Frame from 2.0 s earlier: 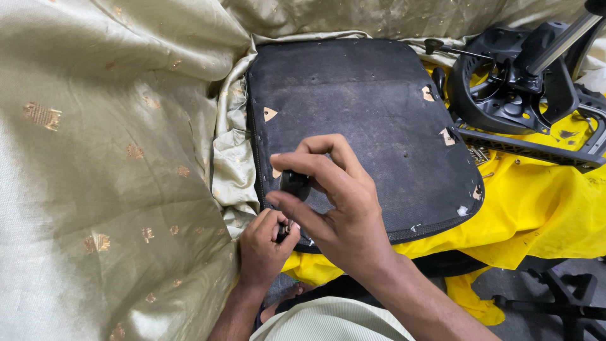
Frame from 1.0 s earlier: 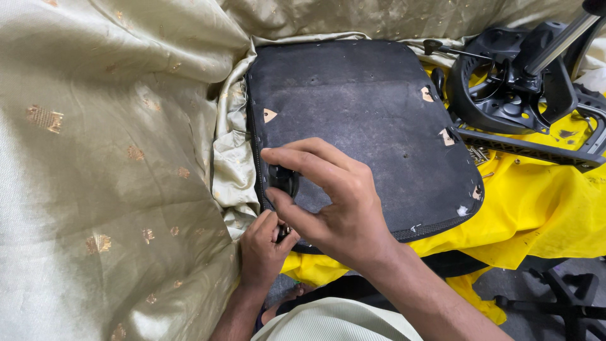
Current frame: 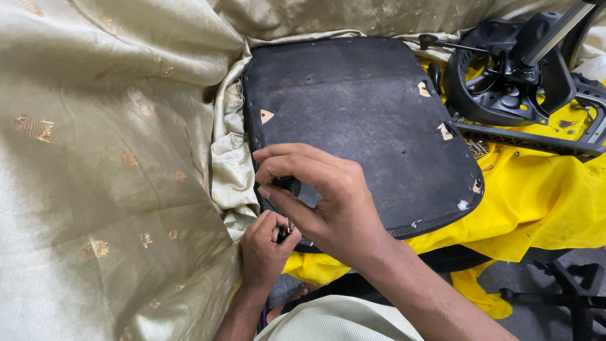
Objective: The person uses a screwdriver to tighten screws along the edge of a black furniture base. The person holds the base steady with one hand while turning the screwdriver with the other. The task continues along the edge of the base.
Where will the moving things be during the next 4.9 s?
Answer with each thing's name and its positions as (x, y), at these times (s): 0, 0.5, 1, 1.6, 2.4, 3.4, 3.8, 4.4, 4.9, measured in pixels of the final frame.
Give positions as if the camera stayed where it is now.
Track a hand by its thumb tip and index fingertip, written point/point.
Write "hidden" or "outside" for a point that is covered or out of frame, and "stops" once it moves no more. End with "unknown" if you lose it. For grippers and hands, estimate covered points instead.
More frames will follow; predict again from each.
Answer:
black-handled screwdriver: (285, 188) (279, 204) (272, 220) (285, 207) (284, 211) (304, 200) (302, 202) (305, 190) (301, 184)
left hand: (298, 230)/(284, 228) (299, 230)/(280, 232) (303, 227)/(289, 221) (298, 233)/(275, 240) (301, 225)/(281, 227) (299, 239)/(286, 234) (291, 240)/(286, 233) (294, 235)/(282, 234) (291, 233)/(289, 221)
right hand: (267, 192)/(267, 177) (267, 217)/(256, 189) (260, 240)/(247, 203) (265, 224)/(265, 178) (271, 223)/(254, 186) (294, 212)/(282, 166) (293, 216)/(277, 174) (288, 200)/(285, 147) (288, 203)/(289, 143)

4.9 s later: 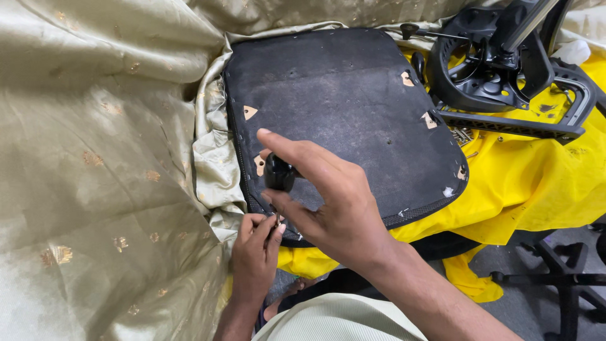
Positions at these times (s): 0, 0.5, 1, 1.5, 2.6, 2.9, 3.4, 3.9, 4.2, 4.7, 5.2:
black-handled screwdriver: (279, 177) (299, 185) (289, 194) (285, 193) (275, 197) (279, 201) (279, 204) (281, 212) (293, 211) (274, 205) (290, 181)
left hand: (280, 229)/(277, 218) (283, 229)/(278, 218) (282, 228)/(278, 218) (286, 229)/(279, 219) (285, 231)/(276, 222) (286, 231)/(276, 224) (286, 233)/(273, 229) (284, 227)/(273, 218) (285, 231)/(275, 218) (285, 230)/(274, 231) (285, 226)/(280, 223)
right hand: (268, 197)/(264, 135) (300, 189)/(296, 136) (279, 209)/(270, 166) (266, 210)/(256, 167) (275, 210)/(247, 177) (278, 213)/(251, 188) (256, 216)/(247, 203) (266, 227)/(257, 228) (280, 236)/(276, 242) (250, 219)/(223, 185) (251, 177)/(283, 192)

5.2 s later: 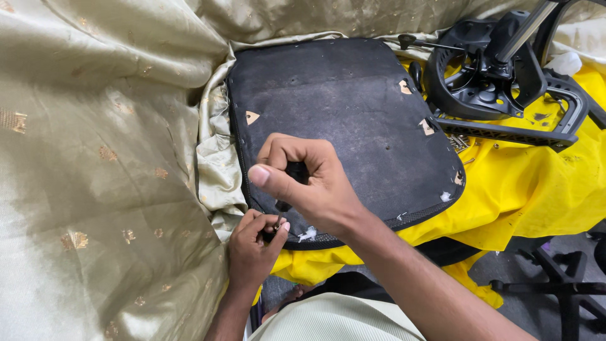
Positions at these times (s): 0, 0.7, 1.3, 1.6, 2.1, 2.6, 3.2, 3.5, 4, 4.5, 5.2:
black-handled screwdriver: (293, 177) (267, 186) (242, 195) (263, 186) (278, 185) (270, 198) (267, 196) (264, 209) (276, 194) stops
left hand: (286, 226)/(282, 223) (283, 231)/(273, 231) (283, 222)/(271, 204) (284, 226)/(274, 226) (288, 230)/(275, 229) (286, 225)/(274, 223) (283, 227)/(272, 223) (284, 228)/(283, 219) (285, 230)/(274, 228) stops
right hand: (256, 173)/(286, 188) (252, 180)/(227, 156) (203, 244)/(222, 220) (223, 205)/(240, 163) (260, 190)/(246, 161) (271, 215)/(250, 177) (270, 212)/(247, 181) (253, 228)/(240, 195) (261, 207)/(247, 173) (264, 217)/(253, 181) (267, 216)/(252, 172)

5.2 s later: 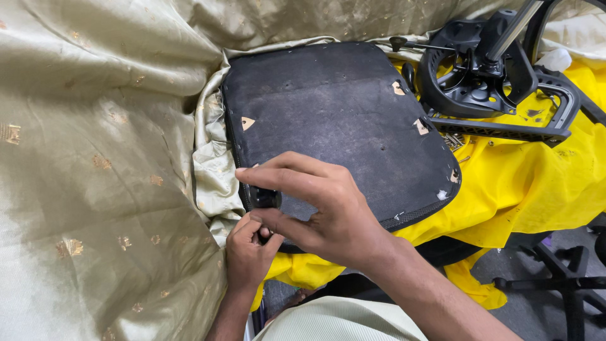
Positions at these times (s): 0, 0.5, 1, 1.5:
black-handled screwdriver: (264, 199) (258, 203) (272, 187) (320, 161)
small metal screw: hidden hidden (275, 234) (285, 220)
left hand: (282, 232)/(269, 233) (281, 231)/(274, 224) (281, 241)/(276, 231) (296, 223)/(277, 222)
right hand: (260, 219)/(243, 176) (250, 227)/(236, 176) (266, 208)/(253, 154) (319, 154)/(332, 103)

